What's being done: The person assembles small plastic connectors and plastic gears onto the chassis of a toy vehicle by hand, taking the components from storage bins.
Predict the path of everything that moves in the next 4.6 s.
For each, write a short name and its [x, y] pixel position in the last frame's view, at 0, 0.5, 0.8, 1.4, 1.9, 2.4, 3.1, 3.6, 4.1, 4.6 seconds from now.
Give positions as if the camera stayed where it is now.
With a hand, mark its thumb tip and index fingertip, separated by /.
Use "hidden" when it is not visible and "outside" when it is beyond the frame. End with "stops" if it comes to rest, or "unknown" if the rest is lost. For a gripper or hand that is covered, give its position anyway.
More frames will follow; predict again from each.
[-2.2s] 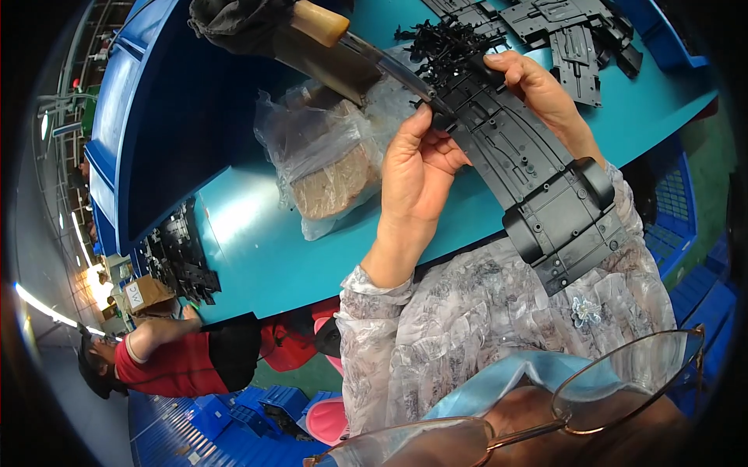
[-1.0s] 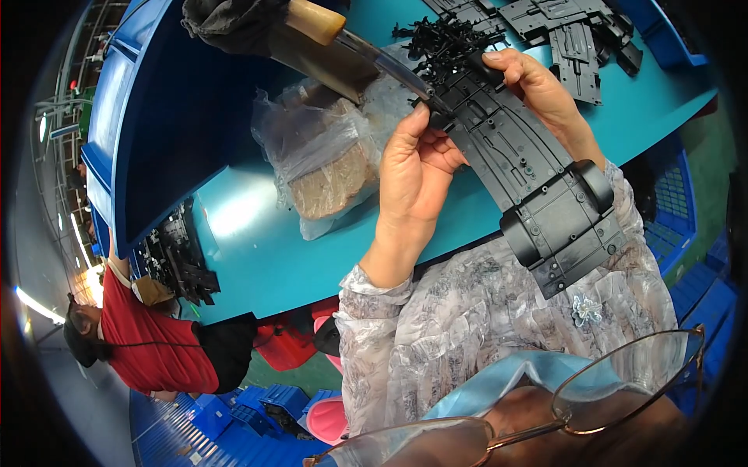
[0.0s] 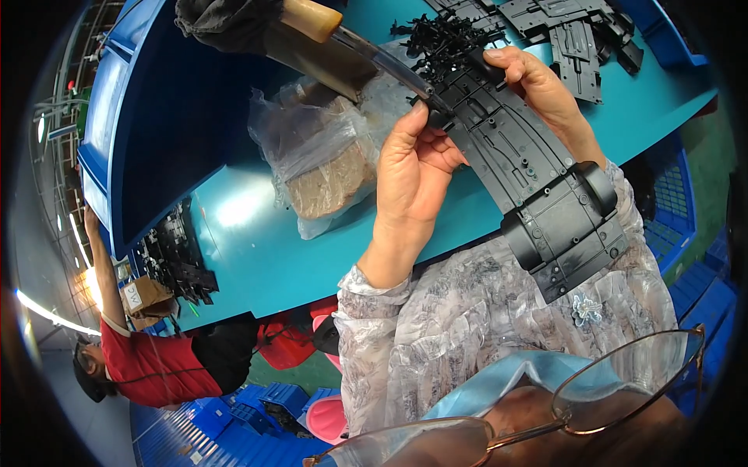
black toy vehicle chassis: [526, 173] [527, 174] [526, 173] [508, 159] [479, 195] [367, 222] [212, 229] stops
black toy vehicle chassis: [576, 56] [576, 56] [576, 56] [576, 56] [576, 56] [576, 56] [576, 56] [576, 56] [576, 56] [580, 38]
left hand: [410, 106]/[435, 101] [410, 105]/[434, 103] [410, 105]/[434, 102] [418, 113]/[440, 116] [399, 153]/[417, 150] [292, 218]/[301, 205] [214, 254]/[221, 241] [267, 222]/[272, 207] [354, 176]/[370, 160] [420, 172]/[437, 165]
right hand: [497, 60]/[480, 54] [498, 60]/[482, 56] [498, 59]/[483, 57] [479, 58]/[496, 75] [472, 95]/[470, 108] [472, 75]/[453, 91] [481, 62]/[466, 78] [603, 46]/[614, 26] [563, 51]/[580, 18] [598, 45]/[597, 5]

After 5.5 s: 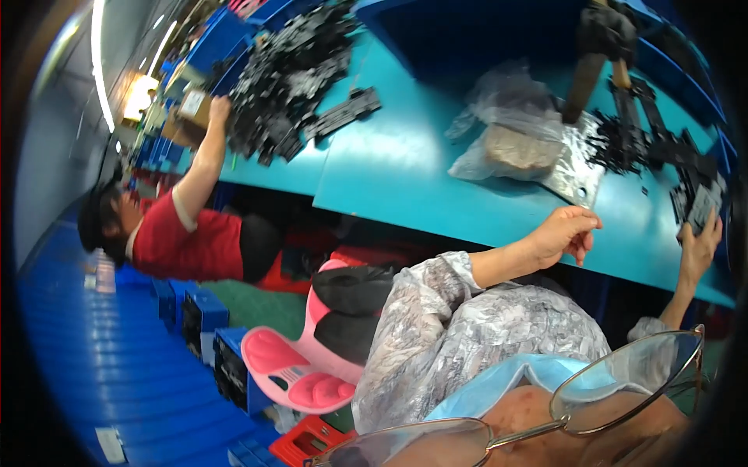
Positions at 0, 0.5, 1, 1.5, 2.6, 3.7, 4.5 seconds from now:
black toy vehicle chassis: [702, 204] [696, 203] [706, 208] [637, 210] [565, 209] [592, 227] [596, 219]
left hand: [590, 218]/[595, 226] [594, 222]/[597, 228] [598, 222]/[601, 228] [601, 241]/[609, 219] [563, 206]/[567, 201] [600, 229]/[596, 204] [590, 214]/[585, 202]
right hand: [694, 217]/[712, 199] [682, 227]/[705, 205] [683, 227]/[711, 214] [623, 257]/[647, 240] [597, 232]/[590, 222] [633, 178]/[634, 175] [644, 181]/[645, 172]

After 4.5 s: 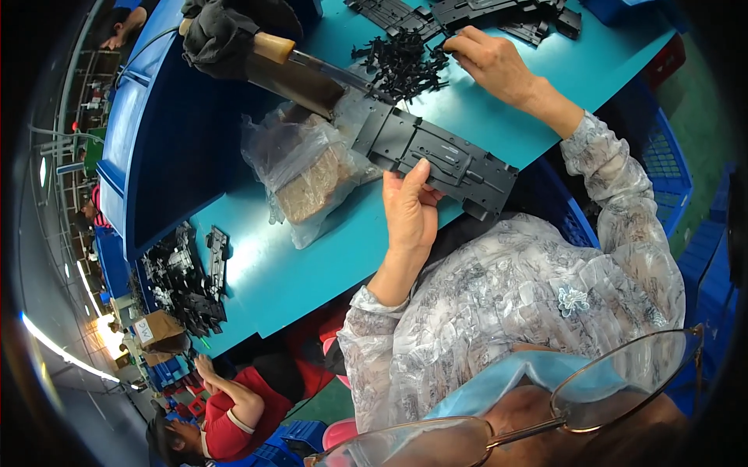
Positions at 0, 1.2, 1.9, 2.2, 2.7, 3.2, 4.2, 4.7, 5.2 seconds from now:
black toy vehicle chassis: [436, 160] [444, 205] [451, 196] [455, 196] [454, 197] [453, 196] [453, 199] [444, 200] [442, 200]
small black plastic connector: [444, 48] [438, 117] [440, 126] [434, 134] [433, 130] [434, 129] [438, 134] [431, 141] [430, 141]
left hand: [423, 164]/[414, 153] [421, 168]/[456, 148] [439, 180]/[425, 132] [443, 183]/[420, 135] [445, 183]/[420, 135] [447, 185]/[421, 136] [445, 183]/[416, 140] [421, 163]/[401, 148] [418, 163]/[401, 148]
right hand: [463, 57]/[455, 49] [460, 122]/[442, 116] [464, 131]/[455, 118] [459, 153]/[444, 132] [456, 139]/[444, 126] [461, 138]/[440, 125] [451, 141]/[442, 125] [457, 143]/[445, 124] [458, 146]/[445, 130]

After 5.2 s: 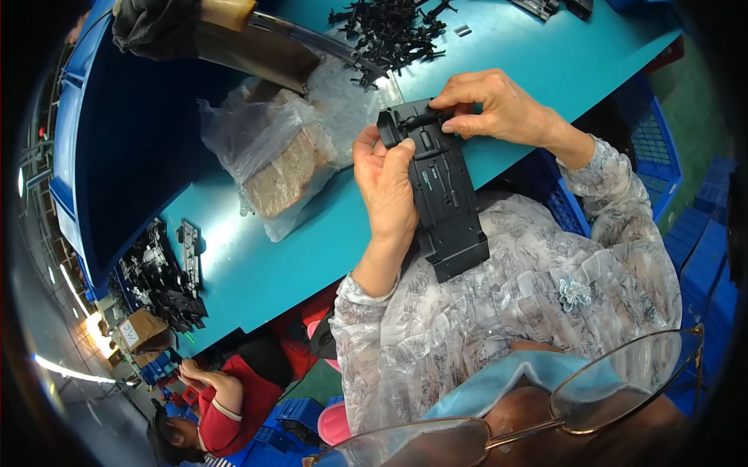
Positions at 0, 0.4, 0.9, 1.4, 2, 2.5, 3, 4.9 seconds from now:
black toy vehicle chassis: [435, 188] [434, 188] [437, 189] [438, 129] [483, 160] [468, 162] [456, 166] [443, 172]
left hand: [408, 145]/[387, 126] [407, 145]/[385, 125] [410, 143]/[387, 121] [430, 137]/[425, 110] [422, 135]/[412, 117] [405, 141]/[410, 127] [382, 128]/[383, 131] [353, 135]/[362, 121]
right hand: [455, 126]/[440, 106] [451, 125]/[442, 105] [451, 137]/[434, 118] [448, 158]/[446, 112] [476, 108]/[456, 99] [450, 96]/[438, 102] [426, 88]/[423, 97] [424, 78]/[415, 80]

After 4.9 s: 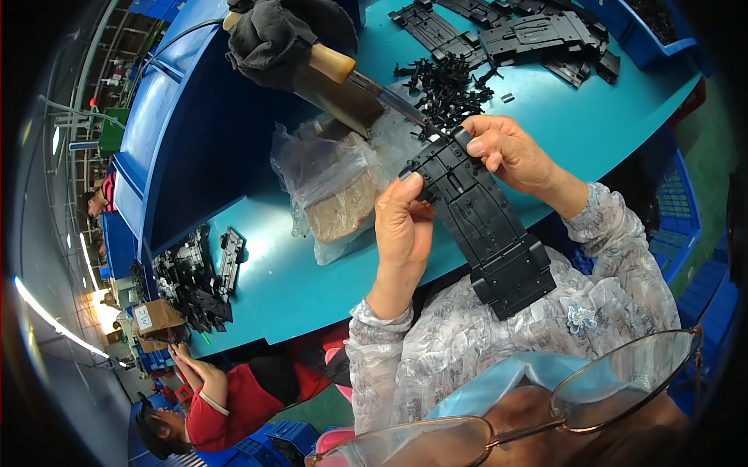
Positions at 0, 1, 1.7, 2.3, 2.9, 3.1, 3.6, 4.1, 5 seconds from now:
black toy vehicle chassis: [480, 222] [480, 223] [483, 223] [487, 225] [482, 218] [477, 216] [470, 218] [471, 209] [471, 207]
left hand: [411, 183]/[419, 172] [417, 183]/[428, 171] [417, 186]/[427, 172] [415, 187]/[424, 171] [415, 181]/[420, 165] [410, 177]/[416, 164] [398, 167]/[410, 157] [389, 156]/[404, 146] [387, 156]/[402, 144]
right hand: [473, 143]/[465, 144] [478, 149]/[465, 147] [479, 148]/[469, 143] [480, 145]/[465, 146] [474, 140]/[463, 142] [471, 138]/[462, 140] [464, 133]/[458, 139] [453, 120]/[455, 130] [453, 116]/[455, 126]

